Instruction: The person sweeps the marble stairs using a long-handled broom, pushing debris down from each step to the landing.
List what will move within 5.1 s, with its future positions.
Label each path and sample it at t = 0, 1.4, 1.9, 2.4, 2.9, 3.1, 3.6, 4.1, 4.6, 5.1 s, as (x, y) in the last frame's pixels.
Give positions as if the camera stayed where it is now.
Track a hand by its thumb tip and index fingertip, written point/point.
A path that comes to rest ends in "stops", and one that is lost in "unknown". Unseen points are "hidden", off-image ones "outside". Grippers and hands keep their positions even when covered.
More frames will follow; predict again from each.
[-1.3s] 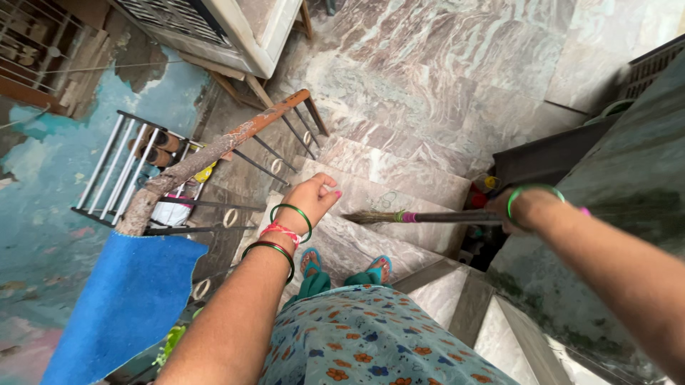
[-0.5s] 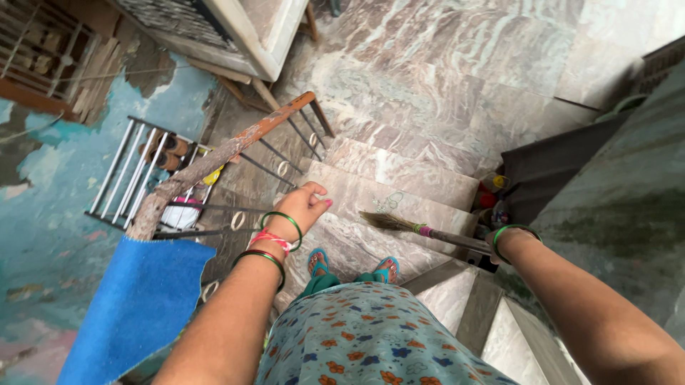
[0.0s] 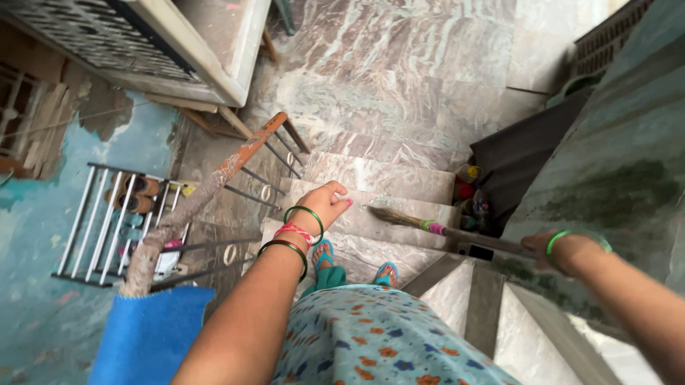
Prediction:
grass broom with pink-tipped handle: (460, 235) (390, 202) (405, 196) (467, 208) (463, 217) (446, 215) (482, 209) (471, 209) (470, 209) (460, 214)
left hand: (349, 204)/(343, 194) (331, 186)/(329, 180) (319, 190)/(316, 184) (338, 188)/(336, 181) (343, 197)/(338, 189) (355, 195)/(351, 187) (355, 188)/(350, 180) (350, 197)/(344, 188) (370, 184)/(363, 176) (371, 193)/(363, 185)
right hand: (541, 266)/(524, 247) (444, 216)/(424, 202) (440, 202)/(436, 197) (487, 212)/(493, 201) (494, 223)/(488, 212) (491, 222)/(477, 214) (563, 211)/(534, 201) (539, 218)/(515, 210) (537, 212)/(518, 207) (516, 223)/(500, 213)

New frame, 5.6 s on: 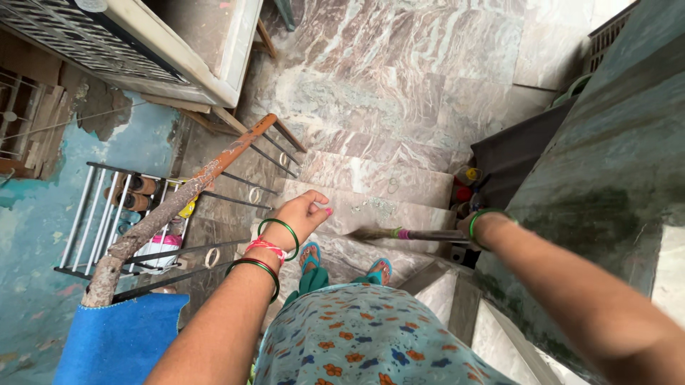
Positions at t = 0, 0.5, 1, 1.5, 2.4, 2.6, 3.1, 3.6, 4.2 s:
grass broom with pink-tipped handle: (426, 235) (423, 234) (432, 233) (453, 234) (466, 235) (469, 232) (470, 228) (472, 226) (475, 218)
left hand: (329, 213)/(324, 204) (341, 211)/(336, 203) (335, 218)/(330, 208) (358, 214)/(354, 204) (364, 214)/(359, 204) (368, 213)/(363, 202) stops
right hand: (484, 245)/(477, 238) (481, 253)/(472, 233) (472, 256)/(466, 248) (499, 266)/(487, 243) (530, 260)/(505, 241) (530, 259)/(506, 238) (536, 253)/(509, 235) (535, 252)/(510, 233) (541, 245)/(516, 226)

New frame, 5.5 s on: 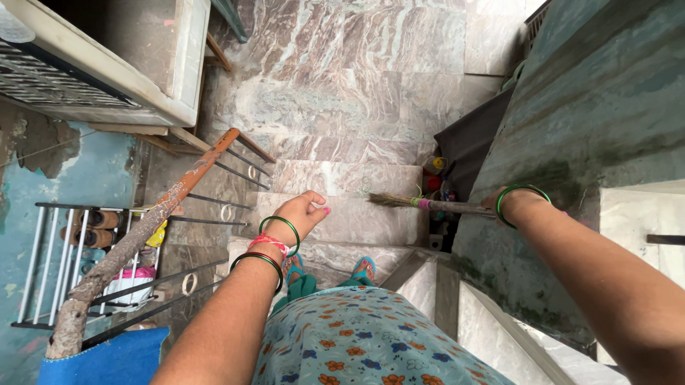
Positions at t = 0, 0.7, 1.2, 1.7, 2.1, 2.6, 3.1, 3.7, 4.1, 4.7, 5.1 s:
grass broom with pink-tipped handle: (449, 206) (415, 225) (374, 215) (325, 238) (359, 215) (378, 239) (398, 219) (425, 195) (390, 199) (365, 211) (355, 248)
left hand: (326, 213)/(321, 204) (313, 225)/(307, 216) (293, 232)/(289, 222) (244, 254)/(242, 245) (256, 245)/(253, 238) (266, 249)/(263, 241) (293, 233)/(289, 225) (301, 231)/(296, 224) (300, 224)/(298, 215) (255, 231)/(255, 222) (235, 238)/(234, 229)
right hand: (507, 223)/(486, 208) (465, 242)/(455, 231) (437, 224)/(424, 208) (359, 239)/(353, 226) (396, 212)/(388, 198) (426, 245)/(415, 236) unknown

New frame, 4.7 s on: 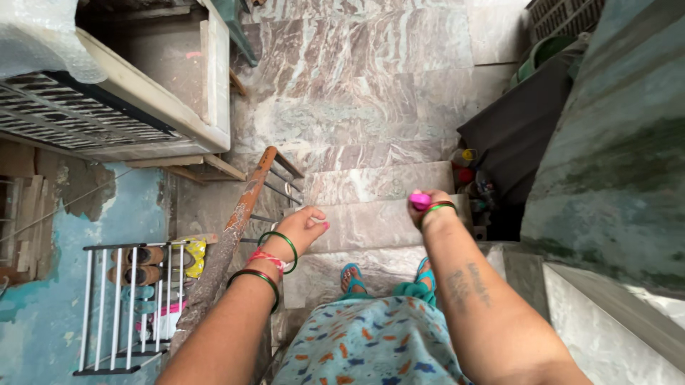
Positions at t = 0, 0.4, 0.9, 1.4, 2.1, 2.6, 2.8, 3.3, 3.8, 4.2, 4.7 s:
grass broom with pink-tipped handle: (420, 200) (413, 240) (424, 220) (447, 237) (442, 243) (411, 241) (414, 234) (444, 225) (496, 210) (489, 216) (474, 203)
left hand: (326, 228)/(322, 220) (306, 238)/(302, 230) (331, 231)/(327, 222) (308, 242)/(304, 234) (332, 232)/(328, 225) (325, 232)/(322, 225) (326, 231)/(323, 223) (324, 221)/(321, 214) (370, 216)/(362, 209) (390, 219)/(382, 214) (378, 225)/(369, 221)
right hand: (423, 188)/(421, 190) (408, 228)/(409, 229) (417, 233)/(420, 237) (438, 251)/(439, 253) (442, 258)/(446, 263) (420, 262)/(418, 267) (424, 262)/(424, 263) (516, 227)/(501, 214) (560, 228)/(544, 218) (569, 226)/(551, 209) (531, 218)/(527, 211)

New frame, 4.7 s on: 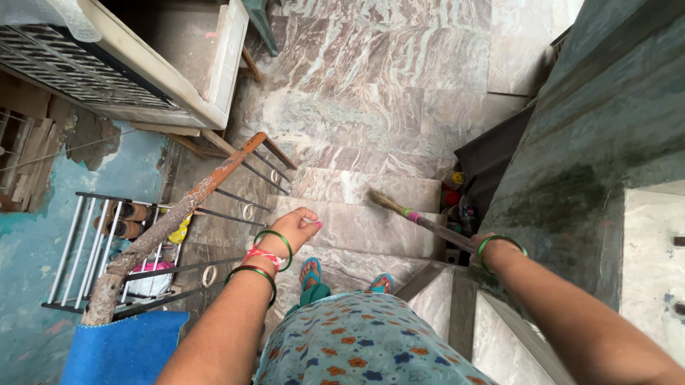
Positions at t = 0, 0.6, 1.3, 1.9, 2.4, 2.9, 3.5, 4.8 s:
grass broom with pink-tipped handle: (430, 226) (421, 238) (426, 251) (424, 243) (432, 238) (385, 212) (410, 227) (437, 175)
left hand: (321, 226)/(316, 221) (314, 232)/(309, 225) (320, 230)/(315, 223) (316, 235)/(311, 229) (322, 236)/(316, 229) (299, 224)/(294, 219) (298, 235)/(292, 230) (296, 232)/(293, 226)
right hand: (478, 250)/(478, 243) (462, 243)/(472, 253) (484, 273)/(478, 260) (481, 256)/(480, 248) (483, 238)/(481, 233) (458, 209)/(448, 194) (478, 206)/(457, 189) (499, 176)/(495, 151)

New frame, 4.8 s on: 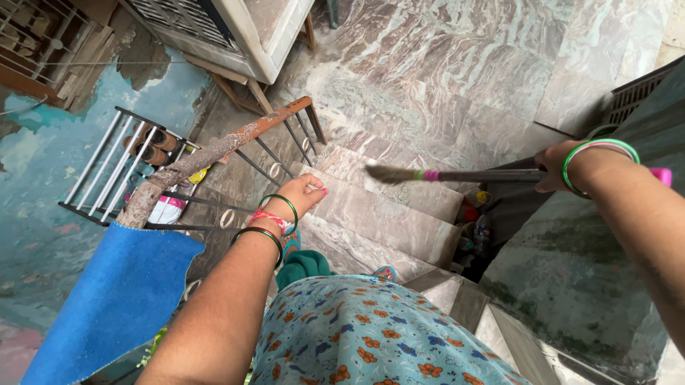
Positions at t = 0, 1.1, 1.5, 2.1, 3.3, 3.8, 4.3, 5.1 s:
grass broom with pink-tipped handle: (476, 176) (440, 230) (434, 220) (421, 247) (416, 212) (422, 214) (431, 212) (489, 167)
left hand: (325, 193)/(321, 188) (310, 207)/(307, 202) (307, 197)/(304, 193) (301, 193)/(298, 189) (297, 203)/(292, 200) (302, 201)/(297, 197) (300, 192)/(298, 189) (303, 206)/(299, 204)
right hand: (540, 191)/(542, 168) (495, 236)/(489, 227) (491, 255)/(486, 235) (464, 271)/(467, 258) (486, 204)/(470, 186) (497, 209)/(471, 188) (514, 211)/(489, 182) (558, 178)/(560, 154)

